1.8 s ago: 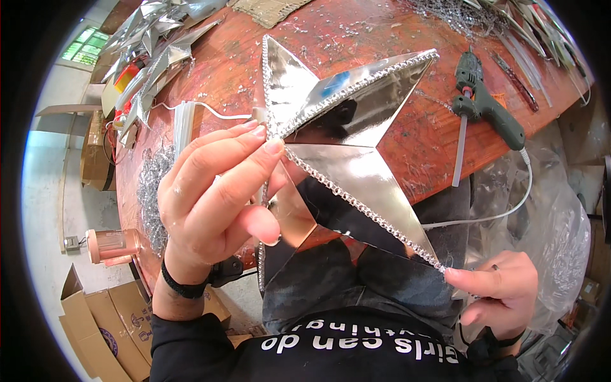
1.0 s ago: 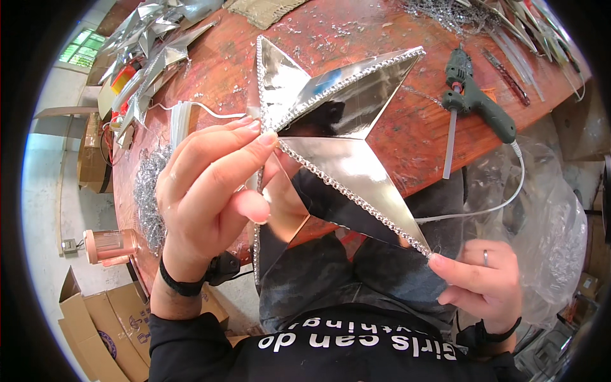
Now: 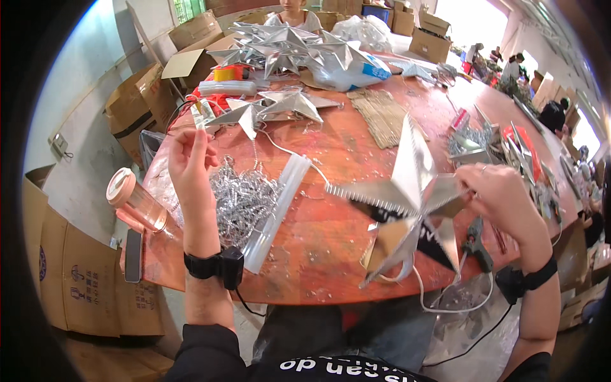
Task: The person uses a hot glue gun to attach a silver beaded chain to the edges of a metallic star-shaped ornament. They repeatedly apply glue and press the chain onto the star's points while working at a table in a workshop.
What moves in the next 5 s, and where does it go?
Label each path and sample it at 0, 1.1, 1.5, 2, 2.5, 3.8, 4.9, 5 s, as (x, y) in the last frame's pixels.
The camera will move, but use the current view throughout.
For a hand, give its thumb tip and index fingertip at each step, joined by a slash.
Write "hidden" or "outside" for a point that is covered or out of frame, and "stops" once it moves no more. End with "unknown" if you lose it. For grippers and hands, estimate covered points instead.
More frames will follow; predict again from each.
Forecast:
silver star with beaded trim: (420, 214) (341, 99) stops
shiny silver star ornament: hidden (476, 151) (468, 147) (409, 241) stops
left hand: (201, 131)/(202, 134) (257, 164)/(255, 161) (263, 170)/(262, 166) (286, 182)/(284, 181) (283, 190)/(274, 149) (258, 183)/(259, 158) (269, 193)/(269, 167) (268, 193)/(268, 167)
right hand: (466, 197)/(465, 179) (477, 173)/(485, 150) (477, 190)/(478, 168) (423, 288)/(415, 258) (527, 219)/(537, 222) (528, 197)/(533, 182) (479, 155)/(486, 134) (476, 158)/(483, 138)

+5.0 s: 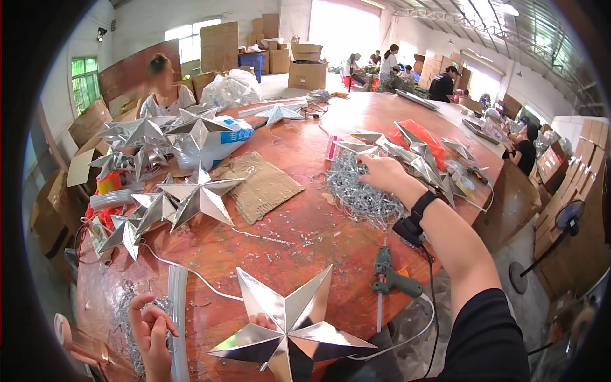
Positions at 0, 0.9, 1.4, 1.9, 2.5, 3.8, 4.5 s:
dark green hot glue gun: (390, 277) (401, 269) (365, 331) (340, 342) (356, 358) outside outside
left hand: (158, 319)/(148, 295) (214, 341)/(211, 318) (242, 370)/(231, 354) (240, 368)/(232, 353) (238, 369)/(232, 350) (238, 361)/(230, 342) (238, 366)/(230, 352)
right hand: (363, 182)/(364, 157) (413, 280)/(413, 257) (421, 347)/(398, 312) (369, 375)/(376, 325) outside/(384, 338) (394, 381)/(388, 374) outside/(410, 361)

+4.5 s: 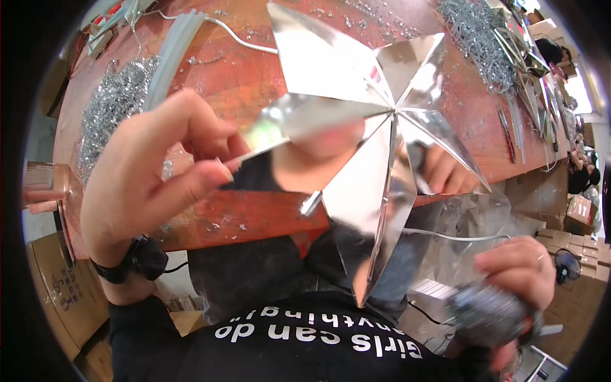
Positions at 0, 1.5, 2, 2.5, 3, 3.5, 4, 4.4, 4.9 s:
shiny silver star ornament: (394, 111) (424, 130) stops
dark green hot glue gun: (489, 313) (482, 119) stops
silver beaded chain: hidden hidden hidden hidden (121, 87) (202, 67) (417, 161) (424, 190) (403, 188)
right hand: (500, 325)/(497, 274) (590, 245)/(591, 219) unknown

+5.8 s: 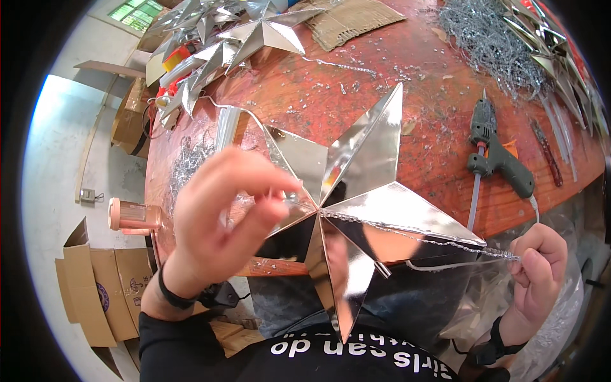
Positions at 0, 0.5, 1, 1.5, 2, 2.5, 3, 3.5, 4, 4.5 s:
dark green hot glue gun: (493, 151) (493, 151) (493, 151) (493, 151) (493, 151) (493, 151) (483, 141) hidden (534, 301) (412, 285)
silver beaded chain: (418, 236) (418, 233) (418, 233) (413, 233) (404, 227) (416, 225) (406, 220) stops
left hand: (285, 204)/(285, 184) (321, 263)/(313, 212) (318, 269)/(305, 210) (320, 267)/(307, 210) (322, 257)/(313, 207) (303, 246)/(309, 203) (210, 127)/(208, 123) (196, 152)/(200, 147) (182, 148)/(200, 137) (188, 182)/(212, 170)
right hand: (529, 255)/(519, 265) (525, 251)/(518, 263) (518, 248)/(511, 261) (507, 247)/(502, 259) (471, 240)/(463, 251) (509, 229)/(512, 201) (483, 173)/(496, 137) unknown

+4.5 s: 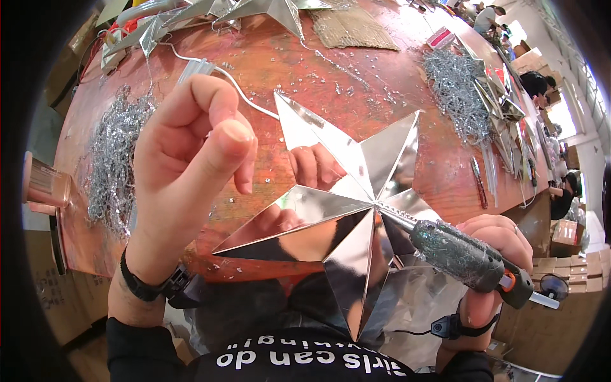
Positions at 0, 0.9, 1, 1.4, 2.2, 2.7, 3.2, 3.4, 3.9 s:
dark green hot glue gun: (463, 258) (458, 287) (457, 293) (447, 304) (439, 340) (428, 352) (512, 224) (478, 185) (465, 188)
left hand: (235, 127)/(232, 124) (267, 130)/(267, 116) (264, 132)/(265, 120) (273, 148)/(270, 144) (295, 166)/(277, 164) (251, 143)/(242, 143) (281, 148)/(274, 137) (253, 113)/(257, 98) (140, 308)/(129, 291)
right hand: (455, 334)/(473, 241) (440, 357)/(467, 262) (439, 361)/(465, 268) (437, 364)/(460, 279) outside/(456, 309) outside/(451, 319) (529, 242)/(514, 217) (476, 195)/(481, 183) (516, 235)/(511, 219)

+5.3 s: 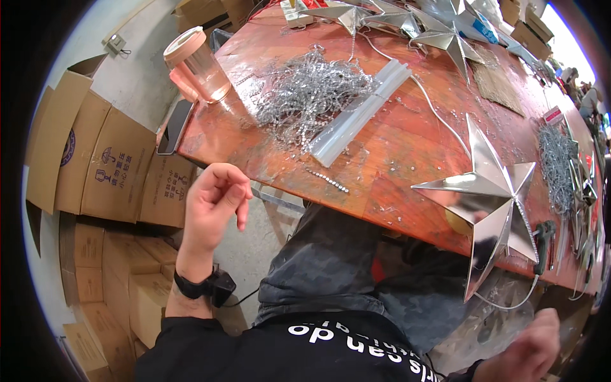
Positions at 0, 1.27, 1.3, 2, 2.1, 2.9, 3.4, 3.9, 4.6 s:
silver beaded chain: hidden (375, 254) (381, 255) (477, 290) (478, 289) (495, 327) (518, 311) (489, 334) (502, 305)
left hand: (241, 184)/(241, 177) (361, 235)/(377, 220) (359, 226)/(374, 215) (426, 234)/(422, 228) (441, 219)/(431, 218) (485, 311)/(457, 301) (502, 309)/(502, 300) (487, 322)/(506, 322) (502, 299)/(517, 289)
right hand: (533, 344)/(551, 320) (393, 278)/(399, 273) (406, 283)/(412, 280) (521, 344)/(518, 343) (506, 352)/(505, 349) (538, 353)/(529, 358) outside (501, 333)/(489, 318) (495, 316)/(500, 319)

